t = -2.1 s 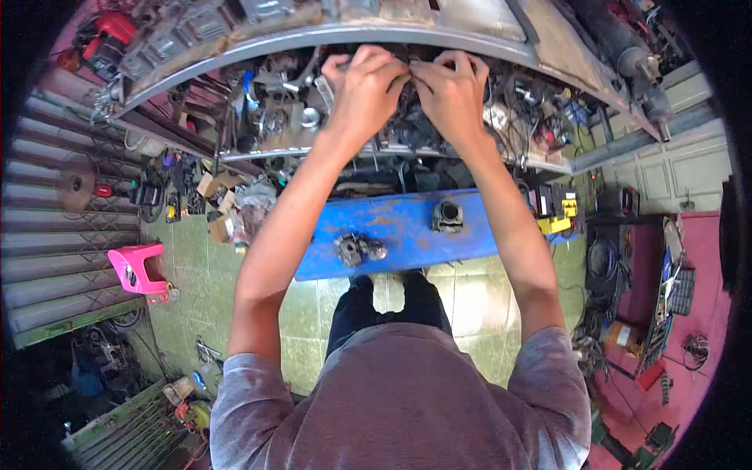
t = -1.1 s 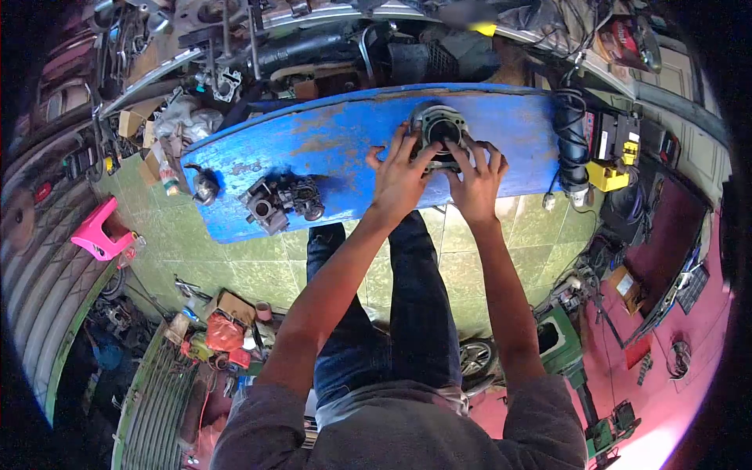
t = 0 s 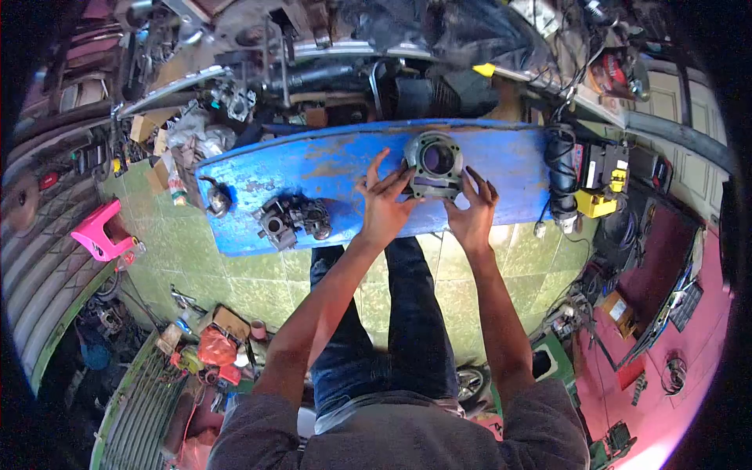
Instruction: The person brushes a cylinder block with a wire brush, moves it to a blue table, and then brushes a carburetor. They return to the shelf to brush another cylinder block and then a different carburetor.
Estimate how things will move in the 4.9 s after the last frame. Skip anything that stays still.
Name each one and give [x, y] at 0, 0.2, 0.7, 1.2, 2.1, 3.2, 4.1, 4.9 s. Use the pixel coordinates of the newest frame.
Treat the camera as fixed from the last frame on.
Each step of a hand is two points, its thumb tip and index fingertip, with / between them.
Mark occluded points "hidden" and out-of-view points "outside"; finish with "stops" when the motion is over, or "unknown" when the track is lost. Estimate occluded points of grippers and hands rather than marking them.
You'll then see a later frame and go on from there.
finned metal cylinder block: [435, 164] [438, 160] [485, 96] hidden hidden hidden hidden hidden
left hand: [420, 203]/[415, 168] [418, 208]/[413, 168] [414, 280]/[378, 173] unknown
right hand: [444, 201]/[461, 172] [447, 205]/[468, 172] [499, 242]/[605, 174] unknown

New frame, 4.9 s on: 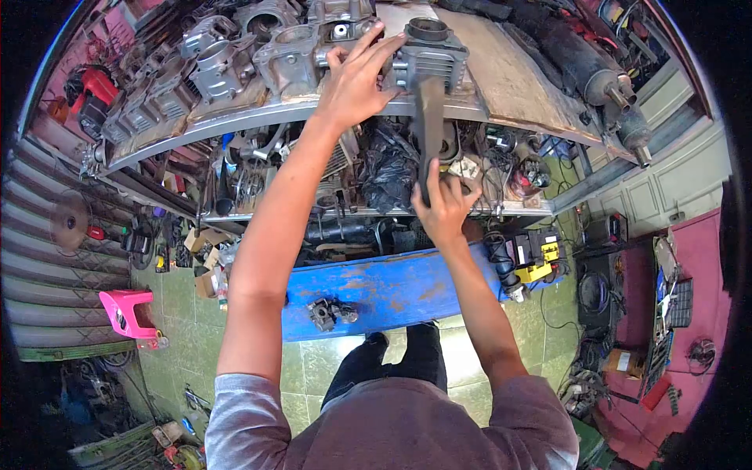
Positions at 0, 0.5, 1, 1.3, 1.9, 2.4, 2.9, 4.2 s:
wire brush: [430, 132] [429, 130] [436, 100] [415, 129] [436, 92] [438, 126] [444, 122] [469, 90]
right hand: [419, 185]/[433, 156] [418, 187]/[432, 158] [420, 166]/[438, 132] [420, 187]/[430, 157] [419, 157]/[437, 124] [427, 182]/[442, 152] [428, 186]/[448, 153] [434, 159]/[463, 127]

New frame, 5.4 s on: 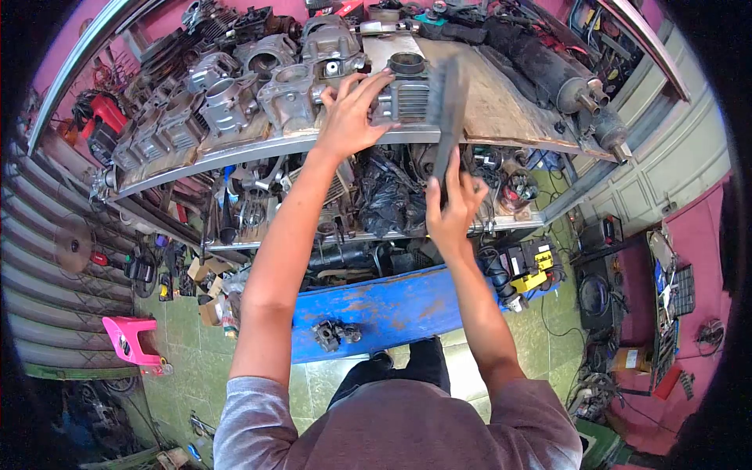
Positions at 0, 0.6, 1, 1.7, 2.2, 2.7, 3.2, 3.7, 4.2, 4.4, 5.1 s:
finned metal cylinder block: [407, 92] [404, 92] [404, 70] [404, 75] [405, 69] [405, 73] stops
wire brush: [451, 117] [440, 122] [444, 86] [440, 102] [429, 84] [424, 93] [399, 102] [398, 99] [401, 102] [417, 127] [405, 125]
left hand: [393, 124]/[392, 77] [395, 104]/[386, 79] [395, 105]/[387, 85] [395, 93]/[378, 64] [397, 103]/[380, 75] [396, 105]/[373, 75] [392, 110]/[375, 82] [388, 110]/[374, 81] [393, 111]/[377, 80] stops
right hand: [432, 181]/[459, 148] [434, 185]/[451, 151] [437, 144]/[456, 106] [438, 162]/[452, 125] [431, 143]/[441, 105] [422, 156]/[434, 116] [412, 166]/[412, 128] [421, 161]/[417, 126] [428, 163]/[421, 129] [444, 187]/[437, 156] [425, 189]/[420, 156]

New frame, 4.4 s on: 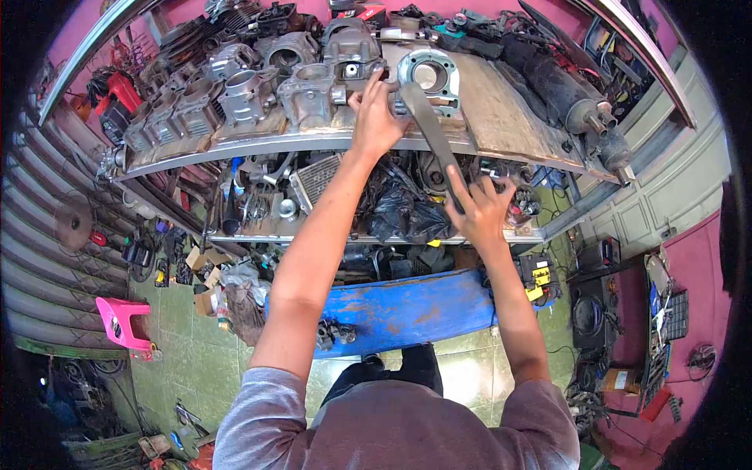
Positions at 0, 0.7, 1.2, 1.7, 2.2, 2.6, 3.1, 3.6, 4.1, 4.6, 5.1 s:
wire brush: [431, 135] [421, 132] [427, 144] [458, 128] [480, 111] [464, 107] [456, 124] [458, 137] [467, 115] [455, 96] [411, 108]
right hand: [452, 195]/[449, 165] [434, 196]/[433, 163] [449, 197]/[446, 167] [493, 179]/[481, 150] [471, 168]/[489, 136] [429, 153]/[461, 125] [422, 169]/[455, 142] [433, 192]/[456, 161] [440, 169]/[463, 136] [439, 159]/[464, 123] [417, 176]/[421, 134]

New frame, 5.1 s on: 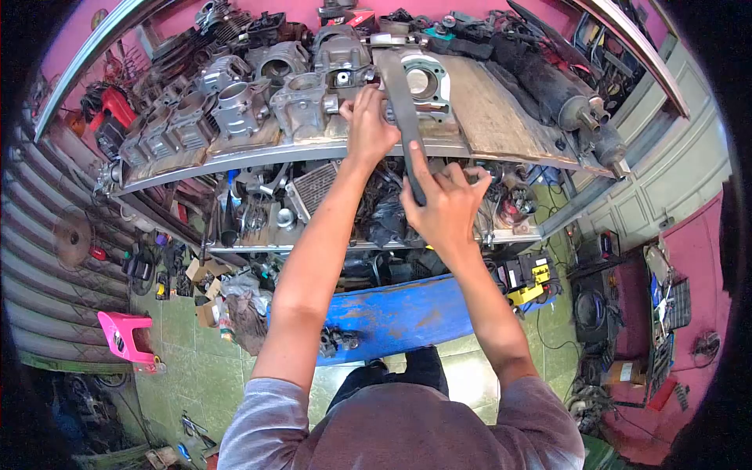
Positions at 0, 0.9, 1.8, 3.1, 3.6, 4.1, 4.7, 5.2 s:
wire brush: [403, 115] [428, 86] [417, 131] [459, 151] [457, 157] [461, 157] [469, 134] [452, 103]
left hand: [403, 117]/[389, 93] [405, 124]/[388, 96] [401, 122]/[387, 96] [403, 125]/[388, 97] [423, 130]/[386, 102] [418, 121]/[379, 64] [419, 115]/[384, 61] [409, 109]/[387, 63]
right hand: [412, 182]/[414, 141] [421, 149]/[436, 107] [422, 193]/[434, 155] [435, 201]/[457, 174] [433, 211]/[458, 183] [441, 210]/[464, 182] [454, 191]/[474, 161] [443, 160]/[460, 124]

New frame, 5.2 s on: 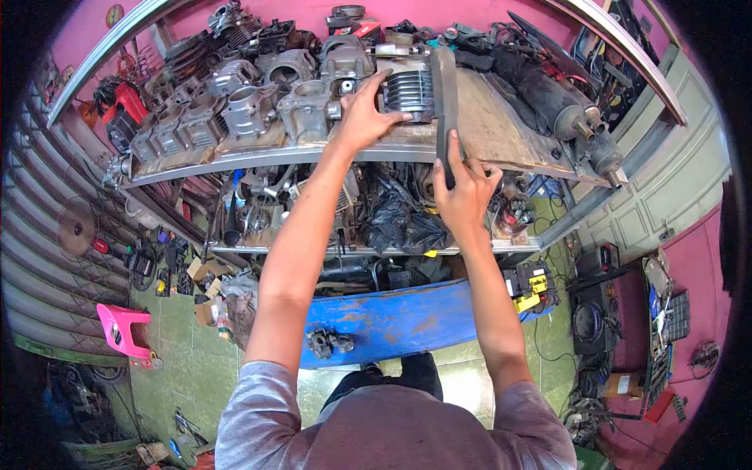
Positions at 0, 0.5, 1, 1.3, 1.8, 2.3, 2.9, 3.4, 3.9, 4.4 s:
wire brush: [447, 110] [407, 120] [396, 119] [404, 129] [433, 116] [437, 108] [434, 138] [438, 124] [435, 95] [439, 110]
left hand: [408, 117]/[388, 72] [402, 126]/[383, 79] [399, 118]/[385, 80] [400, 120]/[386, 82] [410, 128]/[389, 81] [411, 118]/[404, 69] [405, 117]/[400, 71] [409, 116]/[400, 71] [392, 121]/[389, 73] [400, 115]/[393, 73]
right hand: [437, 165]/[454, 131] [418, 182]/[416, 144] [410, 174]/[407, 139] [416, 192]/[414, 158] [433, 177]/[439, 144] [434, 166]/[445, 132] [426, 198]/[438, 164] [430, 181]/[444, 146] [426, 149]/[439, 113] [428, 168]/[446, 132]

